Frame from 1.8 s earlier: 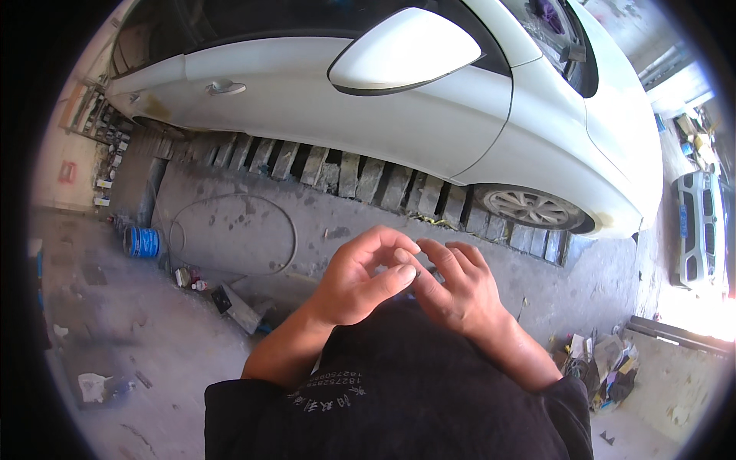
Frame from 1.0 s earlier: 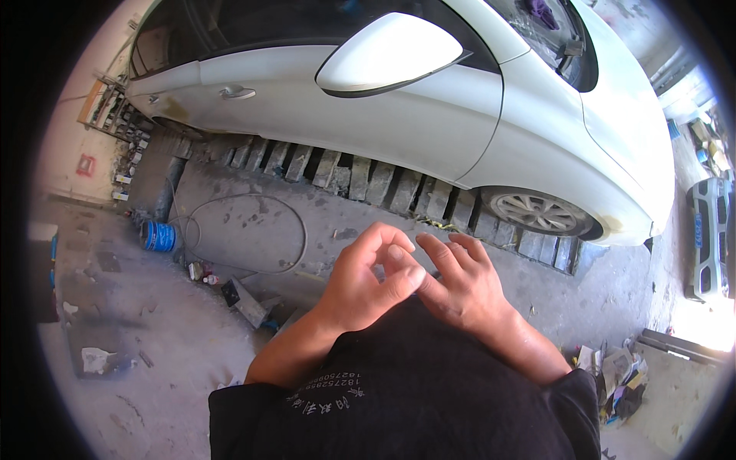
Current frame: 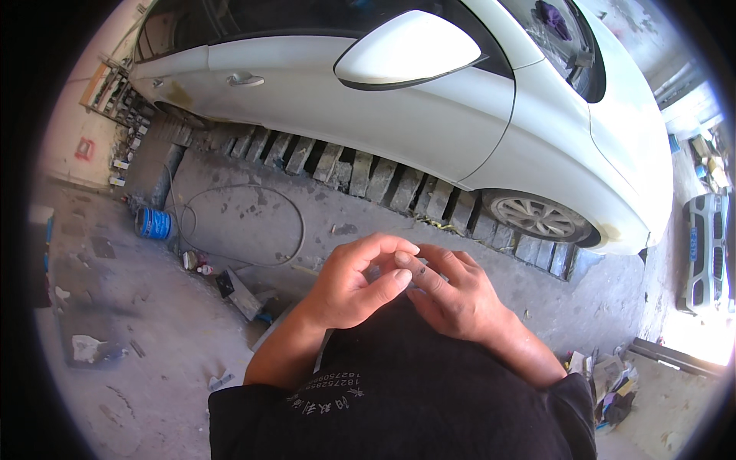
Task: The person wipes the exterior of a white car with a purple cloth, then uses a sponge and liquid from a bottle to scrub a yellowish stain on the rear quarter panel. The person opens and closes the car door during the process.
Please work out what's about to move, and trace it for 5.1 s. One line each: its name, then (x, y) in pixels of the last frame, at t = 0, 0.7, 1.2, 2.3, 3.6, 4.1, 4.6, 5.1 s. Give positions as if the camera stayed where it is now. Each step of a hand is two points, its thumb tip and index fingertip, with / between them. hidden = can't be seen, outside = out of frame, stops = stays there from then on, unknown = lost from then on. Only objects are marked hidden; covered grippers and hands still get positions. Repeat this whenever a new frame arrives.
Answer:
left hand: (409, 281)/(409, 254) (406, 281)/(408, 262) (402, 276)/(406, 262) (405, 261)/(406, 252) (293, 250)/(296, 250) (304, 292)/(307, 289) (292, 278)/(297, 277) (256, 300)/(261, 299)
right hand: (419, 287)/(398, 255) (413, 295)/(396, 257) (412, 300)/(397, 257) (414, 301)/(403, 255) (399, 237)/(392, 218) (349, 194)/(345, 186) (321, 164)/(317, 164) (254, 186)/(258, 183)

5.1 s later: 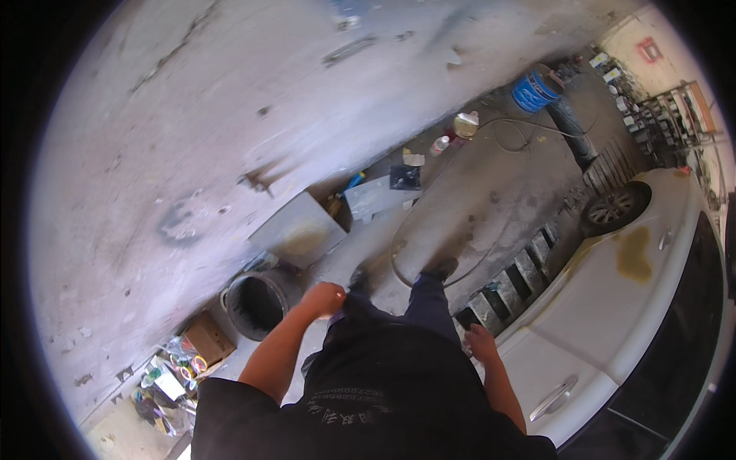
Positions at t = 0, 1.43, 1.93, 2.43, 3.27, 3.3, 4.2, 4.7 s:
black flat pad with yellow edge: (405, 177) (404, 178) (405, 166) (503, 168) (584, 138) (586, 136) (556, 86) (551, 106)
left hand: (341, 296)/(341, 295) (404, 190)/(390, 187) (404, 180)/(395, 186) (480, 188)/(477, 185) (556, 132)/(541, 125) (557, 130)/(545, 124) (530, 85)/(522, 84) (535, 112)/(524, 110)
right hand: (466, 335)/(469, 328) (509, 278)/(508, 278) (515, 286)/(514, 287) (528, 234)/(529, 230) (572, 157)/(578, 149) (573, 153)/(579, 146) (561, 104)/(557, 100) (550, 100)/(552, 93)

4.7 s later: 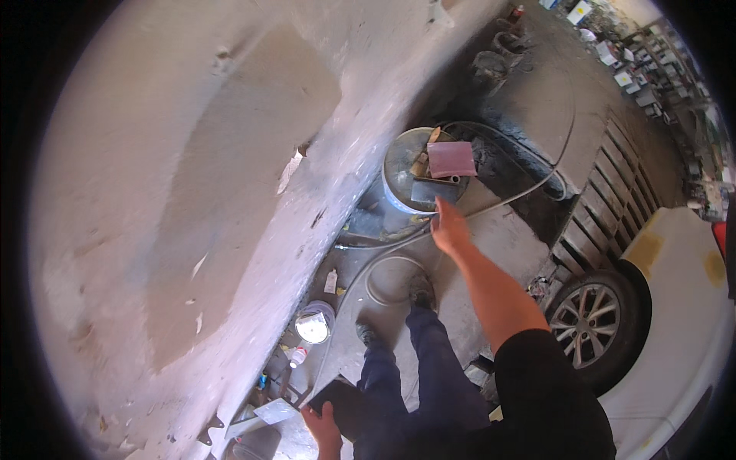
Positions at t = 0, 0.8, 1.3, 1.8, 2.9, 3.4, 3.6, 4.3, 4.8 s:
black flat pad with yellow edge: (340, 406) (350, 397) (358, 427) outside outside outside outside outside (357, 440)
olive-gray sandpaper block: (434, 191) (429, 272) (383, 459) outside outside outside outside outside outside
left hand: (326, 406)/(312, 402) (343, 394)/(320, 381) (346, 425)/(357, 402) outside outside outside outside outside (380, 454)/(381, 424)
right hand: (428, 222)/(432, 198) (437, 273)/(452, 237) (393, 447)/(400, 448) outside outside outside outside outside outside

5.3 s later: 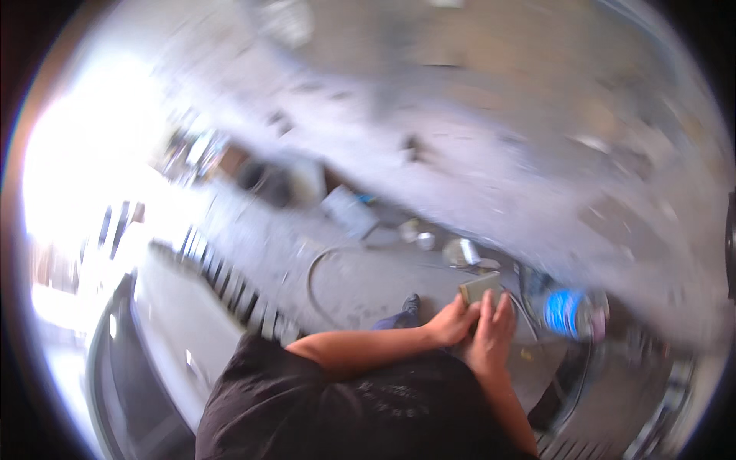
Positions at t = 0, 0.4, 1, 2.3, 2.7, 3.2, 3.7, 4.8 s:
black flat pad with yellow edge: (466, 294) (341, 290) (265, 258) (194, 183) (184, 177) (188, 196) hidden (300, 292)
olive-gray sandpaper block: (482, 287) (340, 279) (264, 253) (194, 182) (183, 175) (191, 191) (206, 183) (299, 299)
left hand: (473, 307)/(475, 310) (349, 290)/(355, 280) (256, 255)/(259, 250) (191, 187)/(197, 190) (179, 180)/(188, 186) (184, 193)/(193, 195) (204, 188)/(210, 189) (323, 246)/(329, 246)
right hand: (468, 322)/(486, 293) (345, 307)/(335, 274) (260, 264)/(264, 244) (188, 187)/(197, 180) (186, 180)/(188, 175) (187, 195)/(195, 183) (201, 195)/(209, 179) (289, 286)/(308, 309)

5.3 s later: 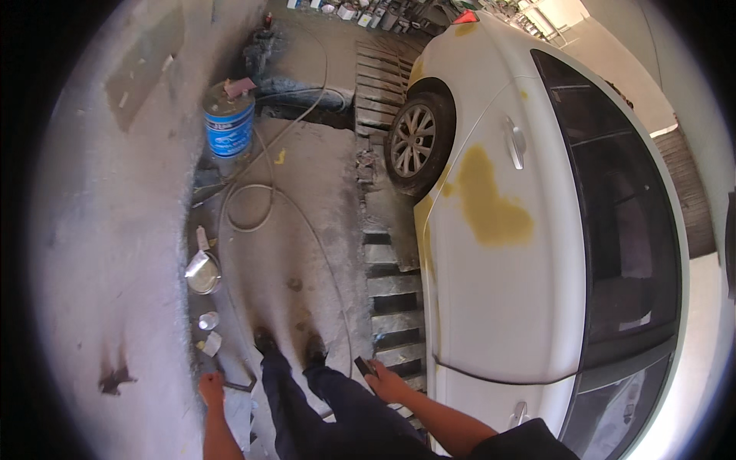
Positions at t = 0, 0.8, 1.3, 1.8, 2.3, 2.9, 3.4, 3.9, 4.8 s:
black flat pad with yellow edge: (362, 367) (353, 397) (355, 385) (380, 378) outside outside outside outside outside
olive-gray sandpaper block: (367, 367) (358, 397) (362, 381) (383, 370) outside outside outside outside outside
clear plastic bottle with red label: (208, 321) (211, 319) (210, 328) hidden outside outside outside outside outside
white bottle cap: (204, 322) (208, 323) (203, 337) hidden outside outside outside hidden hidden
left hand: (215, 372)/(215, 376) (209, 337)/(199, 330) (212, 347)/(202, 340) outside outside outside outside outside outside
right hand: (366, 377)/(373, 360) (346, 400)/(363, 393) (352, 393)/(363, 371) (372, 387)/(368, 351) outside outside outside unknown

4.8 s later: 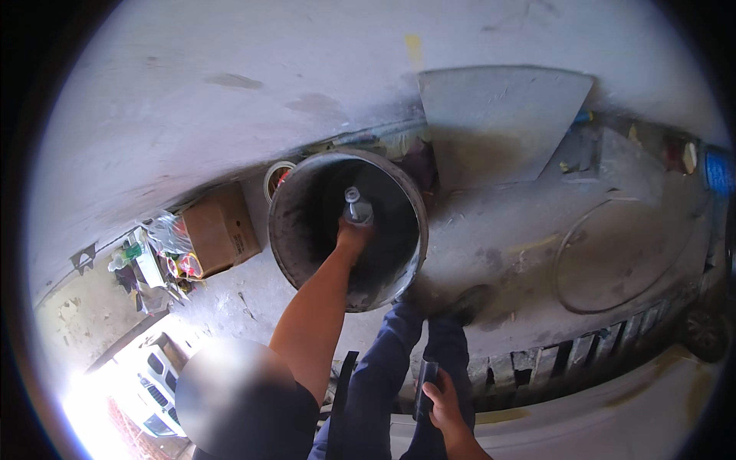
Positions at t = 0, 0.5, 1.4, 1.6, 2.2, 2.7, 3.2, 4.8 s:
olive-gray sandpaper block: (430, 388) (429, 388) (428, 384) (428, 384) (428, 384) (427, 383) (435, 383) outside
clear plastic bottle with red label: (357, 212) (360, 213) (369, 217) (368, 217) (360, 218) (362, 215) (375, 199) outside
left hand: (370, 231)/(353, 219) (373, 227)/(365, 220) (385, 215)/(388, 215) (382, 225)/(379, 221) (373, 226)/(371, 218) (370, 228)/(370, 222) (385, 218)/(372, 204) outside

